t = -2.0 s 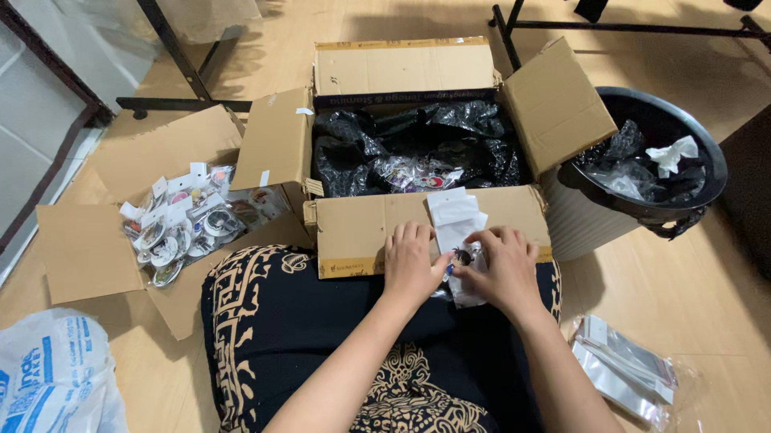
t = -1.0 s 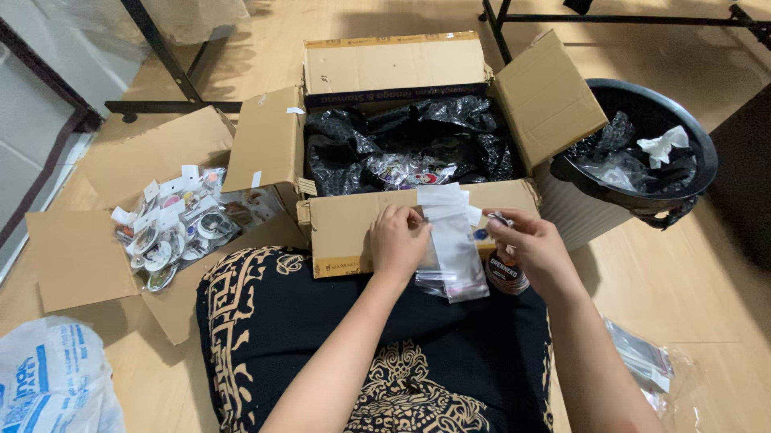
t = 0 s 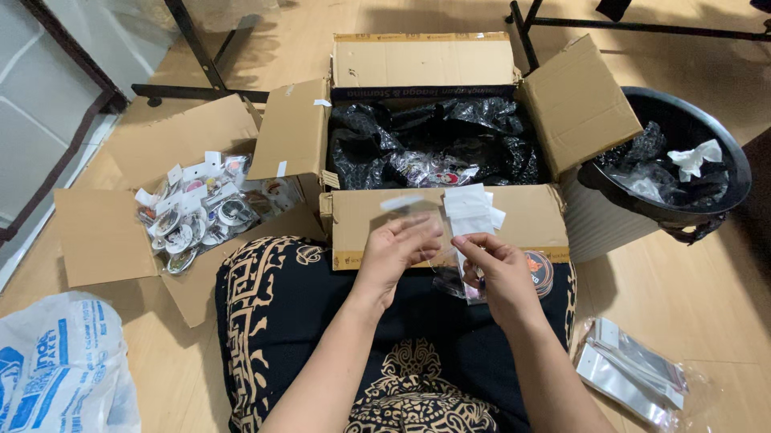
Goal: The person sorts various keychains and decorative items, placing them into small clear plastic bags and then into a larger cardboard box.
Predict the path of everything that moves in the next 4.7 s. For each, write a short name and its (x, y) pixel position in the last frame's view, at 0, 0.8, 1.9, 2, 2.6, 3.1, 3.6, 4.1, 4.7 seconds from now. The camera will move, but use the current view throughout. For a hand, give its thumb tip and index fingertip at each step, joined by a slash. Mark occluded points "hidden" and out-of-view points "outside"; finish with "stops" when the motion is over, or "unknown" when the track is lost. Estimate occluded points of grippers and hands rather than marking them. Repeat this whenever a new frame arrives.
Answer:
small blue keychain with metal ring: (475, 272) (465, 268) (468, 267) (463, 266) (456, 263) (448, 257) (451, 254) (445, 253) (448, 248)
clear plastic bag with white header: (413, 225) (403, 218) (397, 212) (402, 211) (418, 229) (425, 233) (429, 236) (429, 239) (436, 236)
left hand: (426, 228)/(431, 222) (423, 223)/(415, 217) (422, 223)/(413, 227) (426, 226)/(418, 228) (438, 234)/(435, 239) (427, 227)/(430, 234) (437, 238)/(439, 238) (421, 226)/(431, 233) (429, 232)/(439, 234)
right hand: (461, 243)/(458, 245) (473, 258)/(465, 240) (474, 257)/(466, 239) (468, 261)/(460, 243) (461, 266)/(449, 241) (460, 268)/(460, 263) (454, 267)/(455, 258) (449, 271)/(451, 265) (456, 267)/(456, 256)

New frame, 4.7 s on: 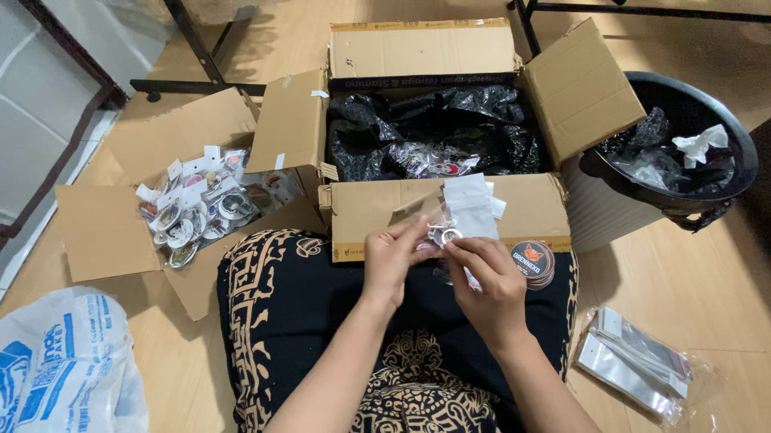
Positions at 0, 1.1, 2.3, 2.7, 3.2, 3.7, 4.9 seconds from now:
small blue keychain with metal ring: (442, 236) (445, 221) (445, 233) (442, 230) (436, 229) (424, 217) (440, 226)
clear plastic bag with white header: (430, 224) (437, 216) (443, 237) (439, 233) (435, 232) (421, 222) (446, 233)
round black sticker with orange cat logo: (531, 260) (531, 260) (531, 257) (534, 257) (533, 256) (495, 253) (473, 249)
left hand: (423, 220)/(434, 222) (446, 243)/(440, 220) (446, 245)/(440, 231) (445, 242)/(443, 234) (441, 240)/(437, 230) (430, 228)/(421, 218) (456, 248)/(436, 225)
right hand: (450, 254)/(449, 244) (461, 247)/(459, 224) (517, 278)/(522, 264) (527, 277)/(528, 276) (542, 269)/(542, 262) (514, 271)/(516, 261) (494, 249)/(502, 251)

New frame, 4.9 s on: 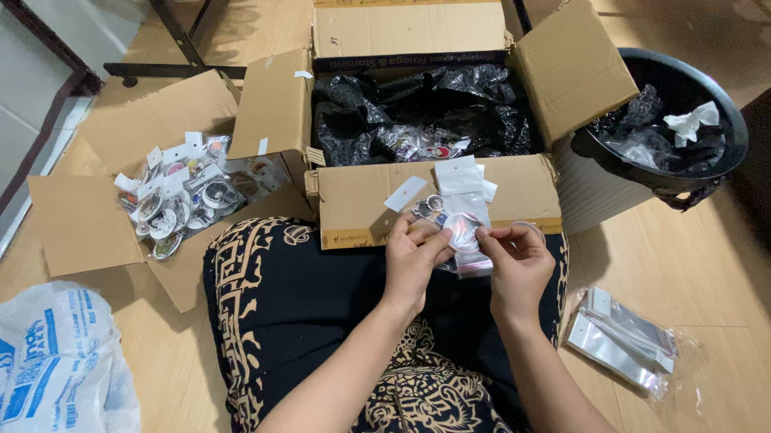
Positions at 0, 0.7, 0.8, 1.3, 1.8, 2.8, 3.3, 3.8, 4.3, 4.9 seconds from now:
small blue keychain with metal ring: (430, 209) (417, 206) (417, 208) (412, 212) (405, 211) (390, 212) (404, 231) (421, 253) hidden hidden
clear plastic bag with white header: (436, 216) (424, 213) (424, 215) (422, 217) (415, 216) (405, 209) (426, 202) (423, 243) (421, 232) (415, 248)
round black sticker with orange cat logo: (463, 232) (447, 225) (446, 226) (441, 226) (429, 221) (409, 209) (433, 202) (425, 236) (420, 239) (414, 243)
left hand: (446, 231)/(426, 209) (439, 229)/(417, 205) (434, 225)/(416, 206) (423, 217)/(417, 208) (421, 219)/(404, 202) (413, 215)/(402, 200) (409, 211)/(377, 192) (416, 209)/(419, 198) (428, 224)/(429, 206) (403, 207)/(411, 199)
right hand: (484, 232)/(493, 234) (473, 242)/(480, 229) (469, 242)/(479, 232) (470, 239)/(473, 228) (458, 238)/(455, 222) (457, 251)/(457, 214) (464, 202)/(464, 197) (451, 211)/(467, 189) (432, 218)/(429, 202) (529, 169)/(522, 165)

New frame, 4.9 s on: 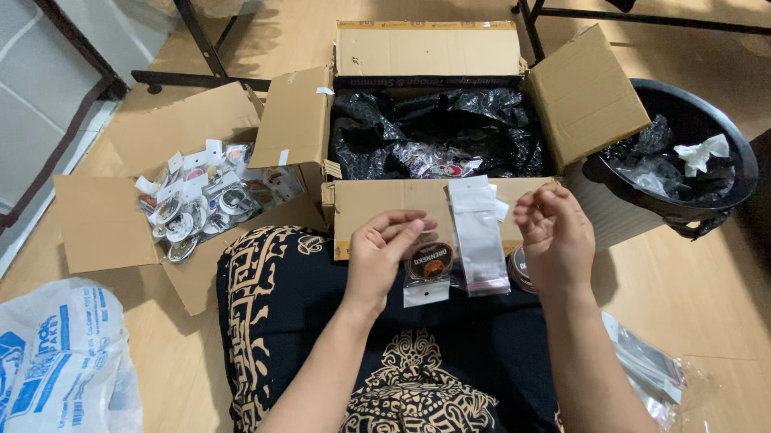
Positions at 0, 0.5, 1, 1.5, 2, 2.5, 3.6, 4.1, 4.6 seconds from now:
small blue keychain with metal ring: hidden hidden (439, 278) (440, 278) hidden hidden (393, 224) (254, 199) (205, 185)
clear plastic bag with white header: (428, 265) (432, 266) (434, 270) (437, 269) (431, 263) (447, 239) (394, 213) (250, 192) (203, 184)
round black sticker with orange cat logo: (429, 260) (436, 253) (436, 253) (440, 253) (434, 249) (449, 222) (394, 225) (255, 203) hidden
left hand: (418, 224)/(426, 216) (419, 229)/(439, 229) (416, 227)/(435, 224) (417, 224)/(439, 224) (423, 235)/(432, 220) (436, 242)/(424, 212) (387, 229)/(376, 202) (251, 213)/(231, 206) (207, 195)/(170, 190)
right hand: (542, 194)/(535, 190) (467, 230)/(460, 221) (466, 247)/(451, 238) (470, 252)/(456, 249) (476, 235)/(467, 227) (463, 241)/(463, 231) (411, 217)/(410, 211) (294, 189)/(293, 185) (214, 193)/(216, 182)

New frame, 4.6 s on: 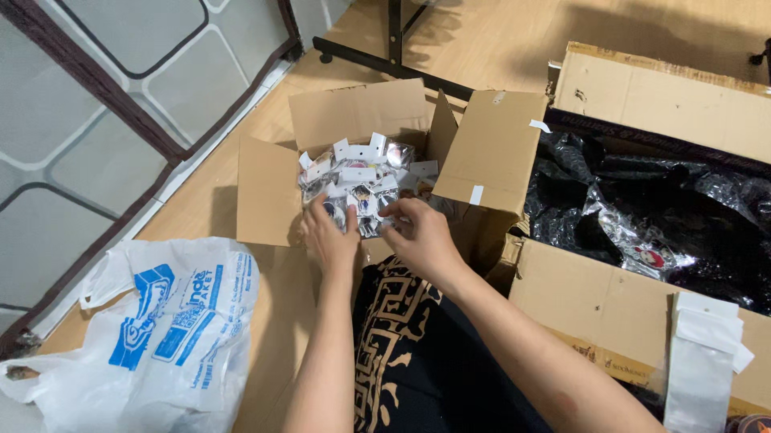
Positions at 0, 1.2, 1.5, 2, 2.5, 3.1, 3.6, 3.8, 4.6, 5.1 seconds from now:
bunch of wrapped keychains: hidden hidden hidden (582, 222) (616, 209) (594, 262) (429, 365) (434, 376) (434, 389) (469, 417)
left hand: (354, 210)/(321, 196) (606, 223)/(589, 204) (572, 243)/(539, 206) (569, 243)/(544, 208) (582, 239)/(559, 193) (507, 280)/(496, 229) (407, 337)/(388, 293) (414, 338)/(395, 303) (421, 356)/(404, 334) (424, 354)/(416, 349)
right hand: (384, 228)/(386, 214) (603, 215)/(632, 185) (561, 247)/(578, 201) (563, 252)/(559, 221) (604, 220)/(607, 193) (583, 245)/(579, 213) (407, 362)/(398, 312) (424, 378)/(414, 312) (443, 353)/(440, 331) (452, 348)/(451, 345)

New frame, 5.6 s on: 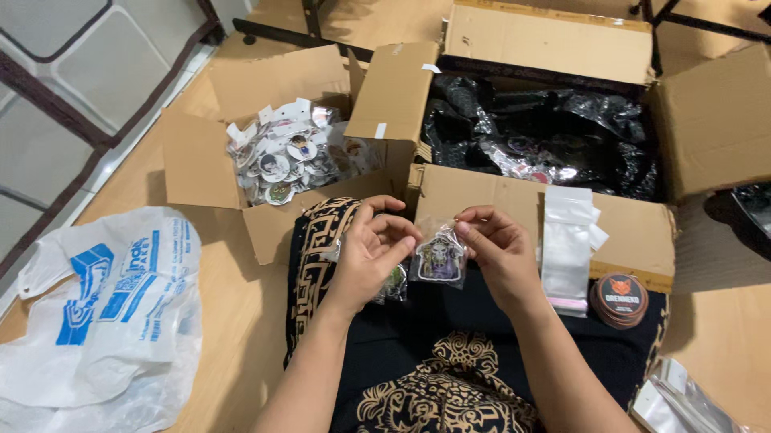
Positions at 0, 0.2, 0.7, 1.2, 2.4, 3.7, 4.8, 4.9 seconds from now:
purple character keychain in clear wrapper: (440, 256) (468, 260) (495, 247) (487, 249) (469, 248) (479, 237) (494, 241) (498, 241)
left hand: (414, 241)/(403, 205) (447, 255)/(433, 212) (485, 261)/(482, 247) (479, 259)/(474, 247) (453, 237)/(458, 228) (458, 219)/(460, 223) (478, 223)/(477, 215) (477, 224)/(476, 216)
right hand: (463, 226)/(460, 219) (491, 230)/(490, 219) (488, 293)/(517, 266) (533, 255)/(534, 251) (563, 267)/(555, 258) (558, 255)/(552, 246) (556, 258)/(542, 247) (569, 251)/(546, 244)

